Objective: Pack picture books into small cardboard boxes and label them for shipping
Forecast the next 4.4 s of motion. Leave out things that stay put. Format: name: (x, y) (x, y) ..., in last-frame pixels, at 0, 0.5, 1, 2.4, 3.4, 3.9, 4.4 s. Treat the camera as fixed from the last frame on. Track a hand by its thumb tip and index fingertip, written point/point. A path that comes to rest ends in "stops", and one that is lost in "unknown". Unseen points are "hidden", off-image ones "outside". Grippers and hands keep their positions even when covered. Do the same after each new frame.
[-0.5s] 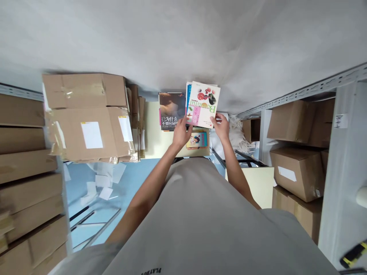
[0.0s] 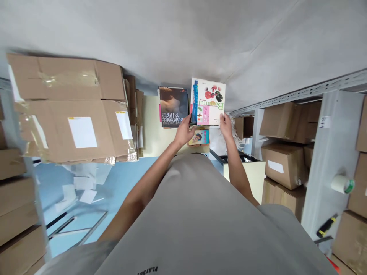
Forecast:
white picture book with wheat-field illustration: hidden hidden (195, 97) (194, 97) (196, 98) (158, 101) (168, 106)
bunch of colorful books with floral top cover: (208, 102) (208, 102) (214, 104) (218, 103) (220, 102) (214, 103) (214, 104)
left hand: (196, 128)/(195, 116) (193, 125)/(195, 114) (202, 130)/(207, 122) (192, 115)/(189, 105) (204, 113)/(201, 113) (149, 113)/(147, 116) (160, 118)/(158, 119)
right hand: (220, 112)/(215, 113) (217, 111)/(218, 112) (218, 113)/(222, 115) (220, 111)/(220, 109) (219, 108)/(220, 107) (213, 109)/(217, 105) (219, 111)/(229, 102)

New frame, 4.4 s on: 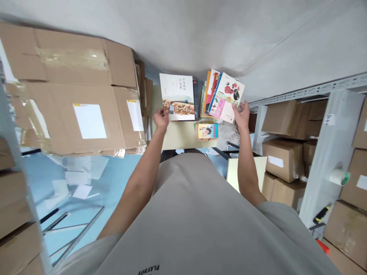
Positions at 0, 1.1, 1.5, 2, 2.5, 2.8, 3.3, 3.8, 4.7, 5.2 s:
white picture book with wheat-field illustration: (178, 97) (182, 95) (134, 120) (137, 119) (139, 116) (139, 118) (137, 121) (138, 120) (168, 110) (187, 117)
folding cardboard box with white labels: (76, 92) (76, 92) (76, 92) (76, 92) (76, 92) (76, 92) (76, 92) (76, 92) (76, 92) (83, 98)
left hand: (168, 109)/(166, 110) (164, 113)/(163, 111) (99, 120)/(92, 106) (121, 130)/(103, 108) (125, 132)/(110, 110) (124, 131)/(109, 110) (126, 131)/(111, 111) (127, 131)/(111, 111) (132, 127)/(113, 108) (145, 122)/(126, 107)
right hand: (232, 105)/(241, 97) (188, 114)/(189, 111) (142, 127)/(149, 124) (141, 125)/(149, 123) (142, 122)/(150, 119) (142, 123)/(150, 121) (140, 126)/(150, 122) (141, 125)/(150, 121) (170, 120)/(175, 115) (188, 122)/(192, 117)

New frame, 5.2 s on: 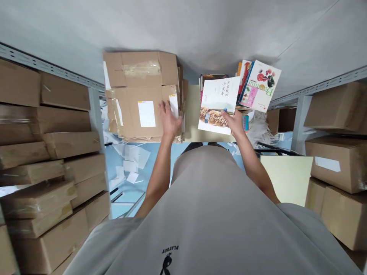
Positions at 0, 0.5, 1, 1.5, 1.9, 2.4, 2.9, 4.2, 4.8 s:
white picture book with wheat-field illustration: (218, 105) (217, 87) outside outside outside outside (12, 125) (13, 131) hidden
folding cardboard box with white labels: (142, 95) (117, 83) (74, 84) (72, 136) (77, 148) (46, 153) (32, 148) (24, 152) outside
left hand: (182, 112)/(169, 101) (104, 114)/(110, 115) (56, 128)/(64, 127) (61, 160)/(71, 157) (76, 164)/(82, 162) (70, 168)/(79, 166) (69, 168)/(80, 164) (85, 164)/(87, 164) (36, 107)/(38, 98)
right hand: (220, 109)/(222, 106) (221, 94)/(221, 92) outside unknown

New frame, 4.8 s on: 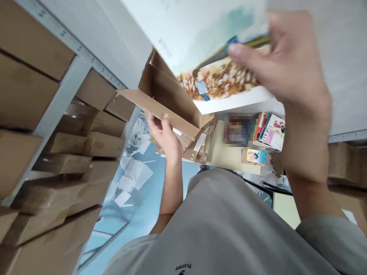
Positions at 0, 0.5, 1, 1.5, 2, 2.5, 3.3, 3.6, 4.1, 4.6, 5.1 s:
white picture book with wheat-field illustration: (209, 38) (320, 147) (343, 227) outside outside outside outside outside outside outside outside
folding cardboard box with white labels: (167, 99) (210, 97) outside stops
left hand: (162, 112)/(157, 108) (224, 104)/(214, 97) (327, 213)/(305, 204) outside outside outside outside outside outside outside outside
right hand: (226, 46)/(217, 41) (328, 161)/(317, 161) (355, 249)/(330, 236) outside outside outside outside outside outside outside outside

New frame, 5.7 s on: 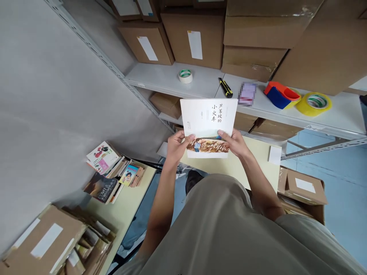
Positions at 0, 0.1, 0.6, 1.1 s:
white picture book with wheat-field illustration: (209, 128) (208, 124) (205, 139) (204, 142)
left hand: (196, 134)/(192, 134) (194, 134)/(188, 133) (189, 135)/(183, 137) (185, 144)/(185, 133)
right hand: (218, 131)/(214, 128) (217, 131)/(213, 128) (212, 142)/(212, 133) (224, 126)/(217, 129)

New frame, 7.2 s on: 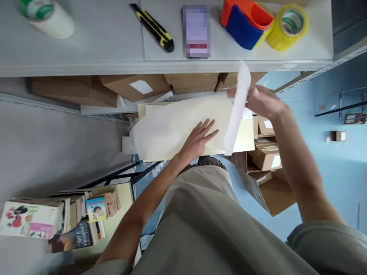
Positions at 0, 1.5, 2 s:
translucent white foam wrap sheet: (186, 126) (190, 137) (190, 135)
right hand: (250, 88)/(232, 93) (223, 139)/(226, 130) (222, 140)/(226, 131)

